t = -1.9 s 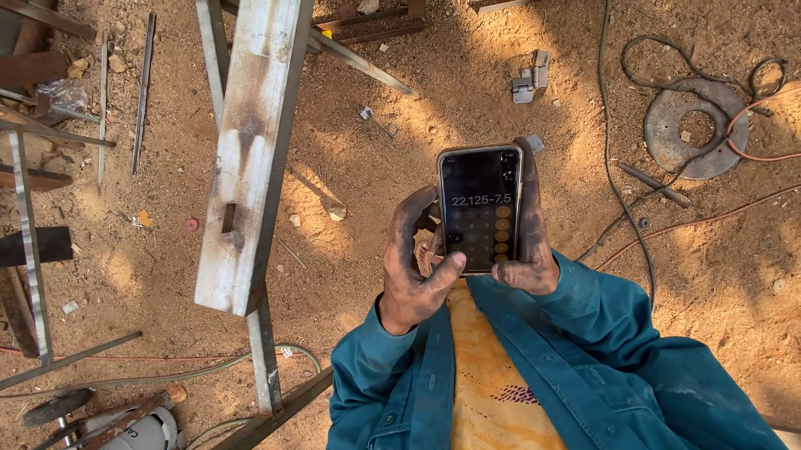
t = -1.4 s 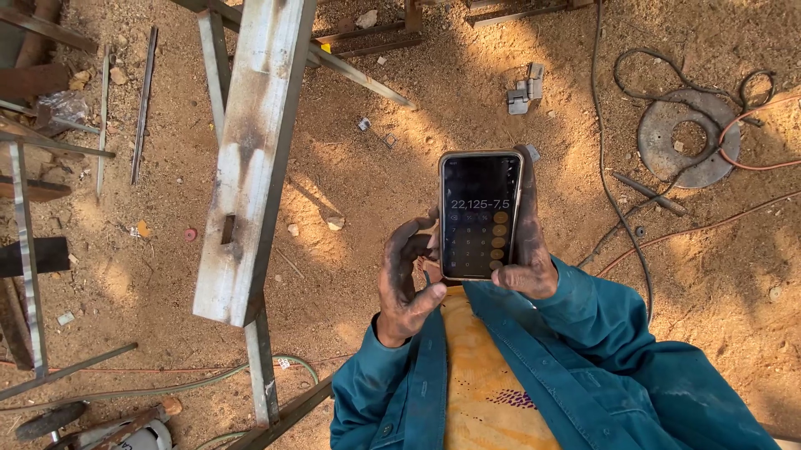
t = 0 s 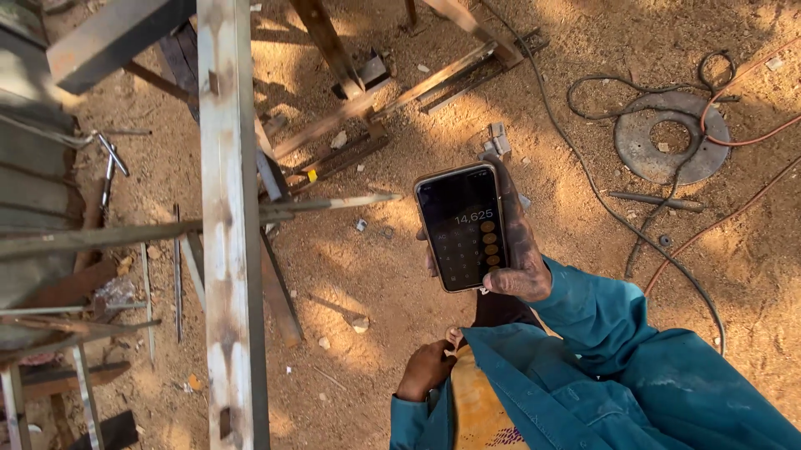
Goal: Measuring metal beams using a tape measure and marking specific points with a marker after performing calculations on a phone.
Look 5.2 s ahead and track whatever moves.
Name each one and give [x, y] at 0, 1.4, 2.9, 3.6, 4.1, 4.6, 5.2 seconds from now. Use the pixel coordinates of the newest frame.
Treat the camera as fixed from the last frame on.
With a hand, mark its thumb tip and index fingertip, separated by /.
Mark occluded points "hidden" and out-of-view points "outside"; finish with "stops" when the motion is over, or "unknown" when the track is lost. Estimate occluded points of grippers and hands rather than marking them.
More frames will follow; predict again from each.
black smartphone: [462, 228] [510, 154] [228, 169] hidden hidden hidden hidden
blue marker with white tip: hidden [167, 87] [167, 87] hidden hidden hidden outside
left hand: [452, 361]/[449, 351] [478, 295]/[482, 288] [276, 178]/[203, 172] [219, 158]/[208, 162] [211, 152]/[191, 137] [102, 120]/[85, 111] [2, 39]/outside
right hand: [483, 282]/[491, 161] [513, 208]/[548, 104] [241, 163]/[224, 128] [205, 115]/[199, 104] [311, 68]/[321, 52] outside outside

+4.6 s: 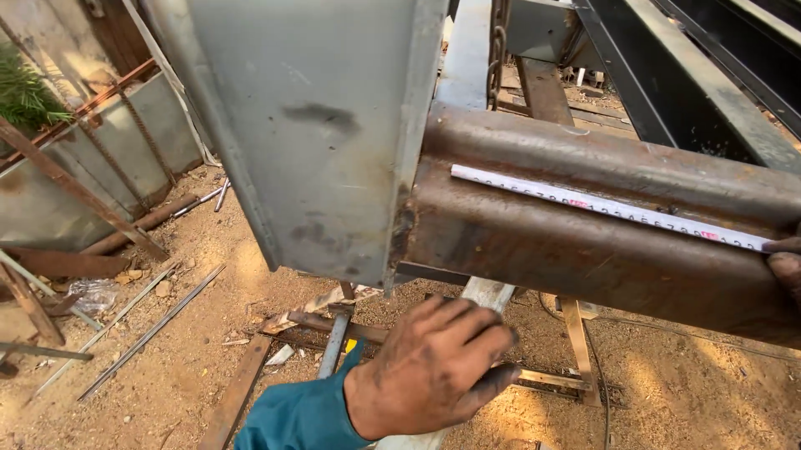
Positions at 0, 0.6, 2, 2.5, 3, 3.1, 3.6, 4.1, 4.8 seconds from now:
white measuring tape strip: [609, 207] [615, 208] [666, 206] [614, 212] stops
blue marker with white tip: hidden [781, 326] [777, 298] [773, 280] [744, 285] stops
left hand: [511, 368]/[501, 348] [515, 273]/[511, 265] [469, 167]/[460, 168] [465, 169]/[455, 167] [464, 180]/[452, 174] stops
right hand: [760, 266]/[761, 256] [763, 245]/[775, 226] [692, 287]/[713, 248] [712, 263]/[704, 228] [659, 262]/[685, 231] [663, 259]/[683, 232] [663, 260]/[685, 228] [669, 257]/[687, 227] [661, 257]/[684, 226]

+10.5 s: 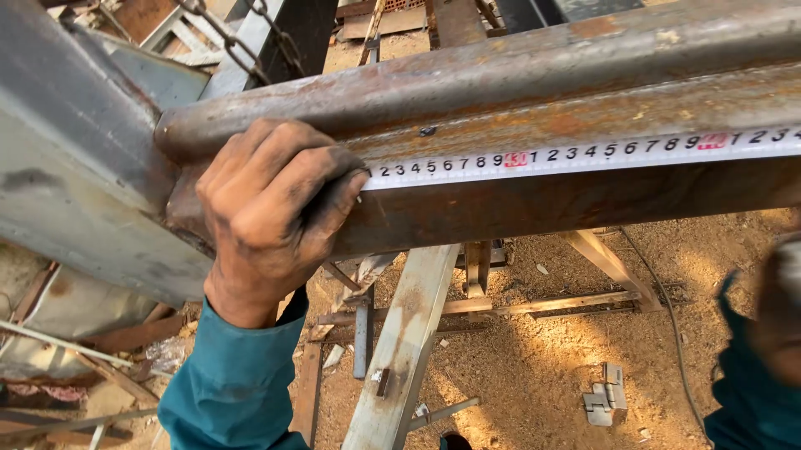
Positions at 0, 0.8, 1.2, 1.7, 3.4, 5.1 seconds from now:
white measuring tape strip: [576, 156] [557, 151] [553, 154] [549, 152] [633, 151] [548, 124]
blue marker with white tip: hidden [633, 224] [618, 225] [615, 221] hidden hidden
left hand: [363, 166]/[349, 163] [370, 175]/[361, 169] [378, 175]/[367, 162] [373, 174]/[362, 162] [458, 153]/[448, 141] [563, 176]/[527, 137]
right hand: [699, 249]/[722, 206] [553, 221]/[564, 183] [541, 205]/[557, 178] [539, 196]/[553, 173] unknown

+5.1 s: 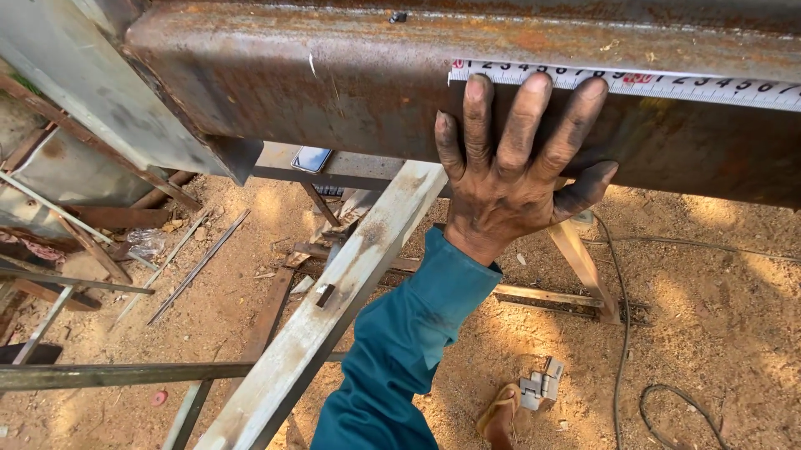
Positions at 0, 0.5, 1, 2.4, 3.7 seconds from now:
white measuring tape strip: [626, 82] [628, 68] [670, 68] outside outside
left hand: [621, 155]/[592, 92] [622, 149]/[601, 87] [600, 142]/[598, 90] [561, 136]/[556, 72] [542, 145]/[512, 82]

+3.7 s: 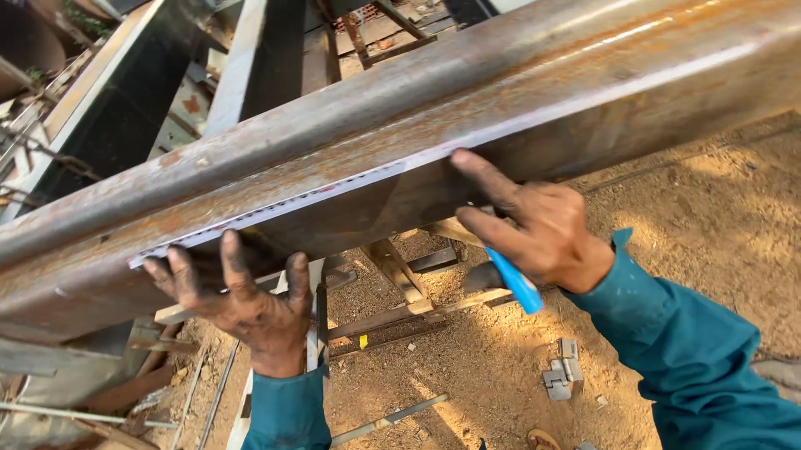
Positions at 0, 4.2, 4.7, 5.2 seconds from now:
white measuring tape strip: [444, 151] hidden hidden [360, 163]
blue marker with white tip: [512, 275] [653, 129] [640, 126] [636, 123]
right hand: [463, 272]/[467, 214] [569, 156]/[585, 98] [582, 110]/[576, 97] [560, 137]/[571, 95]

